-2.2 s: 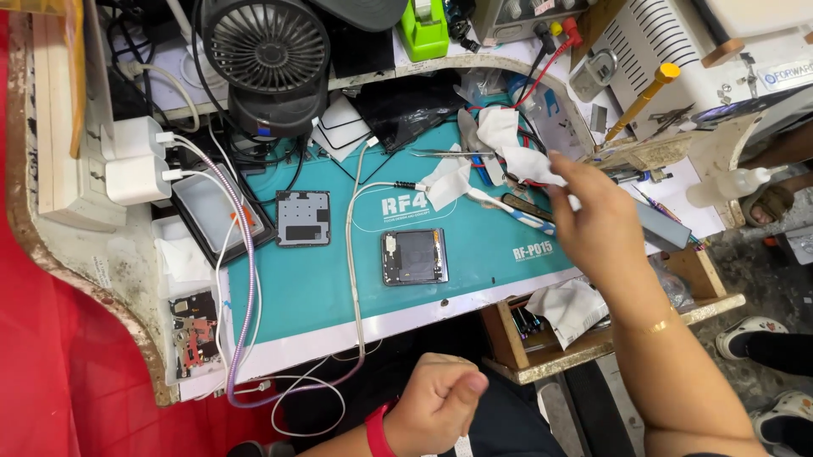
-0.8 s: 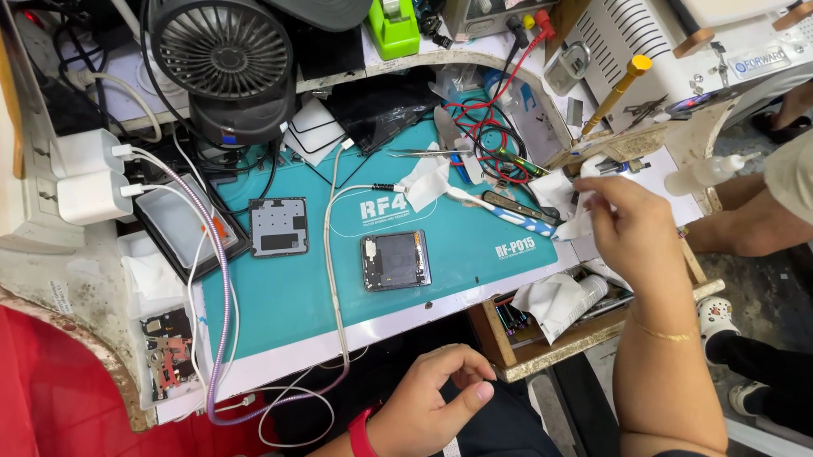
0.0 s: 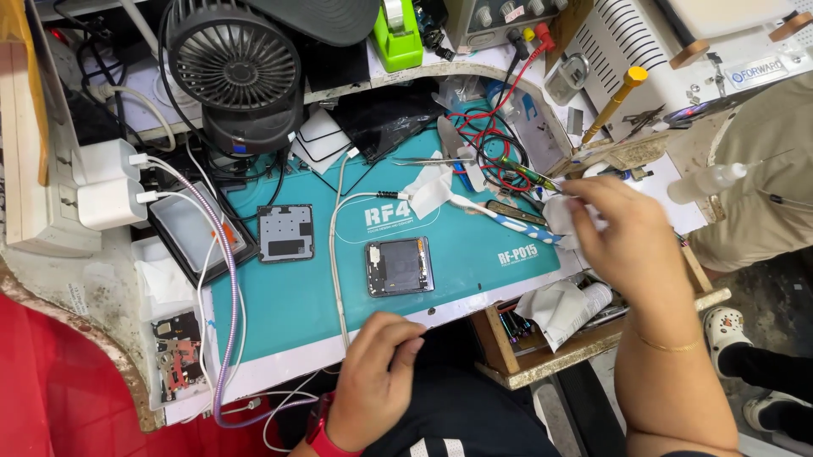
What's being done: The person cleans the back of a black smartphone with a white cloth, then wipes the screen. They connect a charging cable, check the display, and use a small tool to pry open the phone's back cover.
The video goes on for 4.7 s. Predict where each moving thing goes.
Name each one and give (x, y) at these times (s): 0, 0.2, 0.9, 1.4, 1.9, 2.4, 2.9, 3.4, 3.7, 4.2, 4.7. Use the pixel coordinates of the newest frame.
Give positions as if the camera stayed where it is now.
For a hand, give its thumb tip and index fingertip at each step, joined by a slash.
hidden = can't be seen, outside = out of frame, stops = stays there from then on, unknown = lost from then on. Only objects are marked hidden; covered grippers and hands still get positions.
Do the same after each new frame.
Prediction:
metal pry tool with blue handle: (459, 154) (459, 154) (478, 120) (496, 87) (499, 299) (488, 370) (447, 406) (445, 414) (439, 428) (434, 433) (490, 358)
pair of white charging cables: (334, 256) (334, 256) (334, 256) (334, 256) (334, 256) (334, 256) (334, 256) (334, 256) (334, 256) (334, 256) (324, 280)
left hand: (416, 339)/(420, 330) (386, 344)/(401, 338) (337, 357)/(352, 350) (324, 348)/(333, 336) (409, 364)/(407, 335) (408, 325)/(415, 298) (390, 340)/(405, 347) (398, 356)/(424, 340) (385, 348)/(407, 347) (372, 336)/(409, 363) (343, 363)/(328, 359)
right hand: (574, 204)/(561, 189) (498, 168)/(489, 165) (478, 120)/(473, 115) (543, 61)/(544, 65) (485, 259)/(483, 261) (479, 323)/(477, 328) (452, 373)/(453, 373) (461, 379)/(462, 381) (453, 395)/(454, 394) (448, 409)/(450, 410) (507, 334)/(506, 339)

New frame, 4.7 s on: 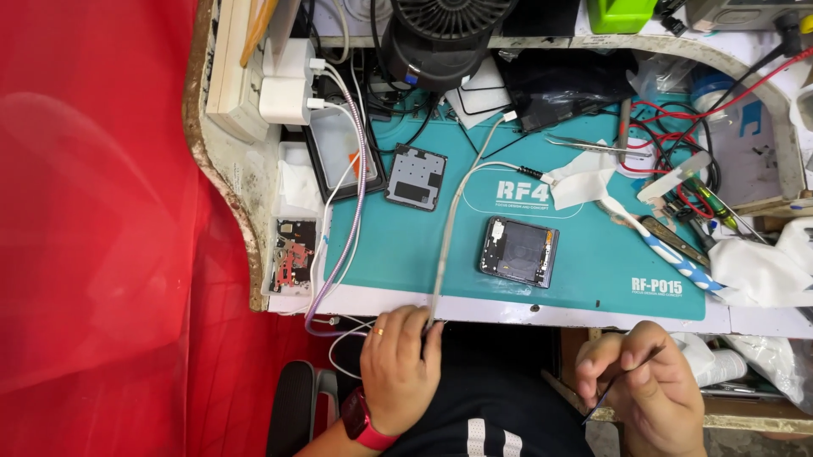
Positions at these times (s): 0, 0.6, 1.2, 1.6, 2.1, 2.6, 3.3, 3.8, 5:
black flip smartphone: (518, 251) (518, 251) (531, 241) (523, 239) (529, 254) (556, 217) (553, 257) (539, 255) (526, 265)
metal pry tool with blue handle: (611, 385) (636, 311) (665, 260) (644, 267) (606, 279) (570, 302) (613, 287) (591, 303) (580, 266)
pair of white charging cables: (446, 235) (441, 237) (474, 220) stops
left hand: (437, 321)/(426, 312) (444, 315)/(429, 299) (536, 270)/(547, 226) (527, 214)/(491, 238) (517, 258)/(540, 207) (562, 269)/(536, 198) (560, 259)/(567, 234) (516, 263)/(516, 213) (529, 293)/(549, 222)
right hand: (638, 367)/(631, 371) (646, 298)/(625, 300) (673, 269)/(662, 252) (640, 273)/(627, 268) (599, 277)/(587, 277) (586, 245)/(580, 241) (596, 283)/(589, 288) (588, 277)/(585, 281) (574, 251)/(568, 258)

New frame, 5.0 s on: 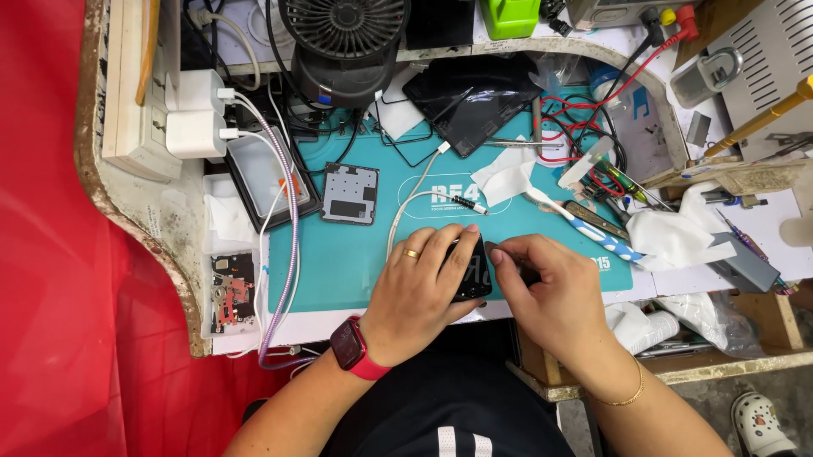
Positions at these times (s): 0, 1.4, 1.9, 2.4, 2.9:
metal pry tool with blue handle: (511, 263) (514, 266) (513, 252) (515, 250) (505, 246)
left hand: (473, 295)/(475, 226) (476, 291)/(478, 237) (469, 277)/(490, 225) (473, 269)/(489, 223) (478, 294)/(478, 216)

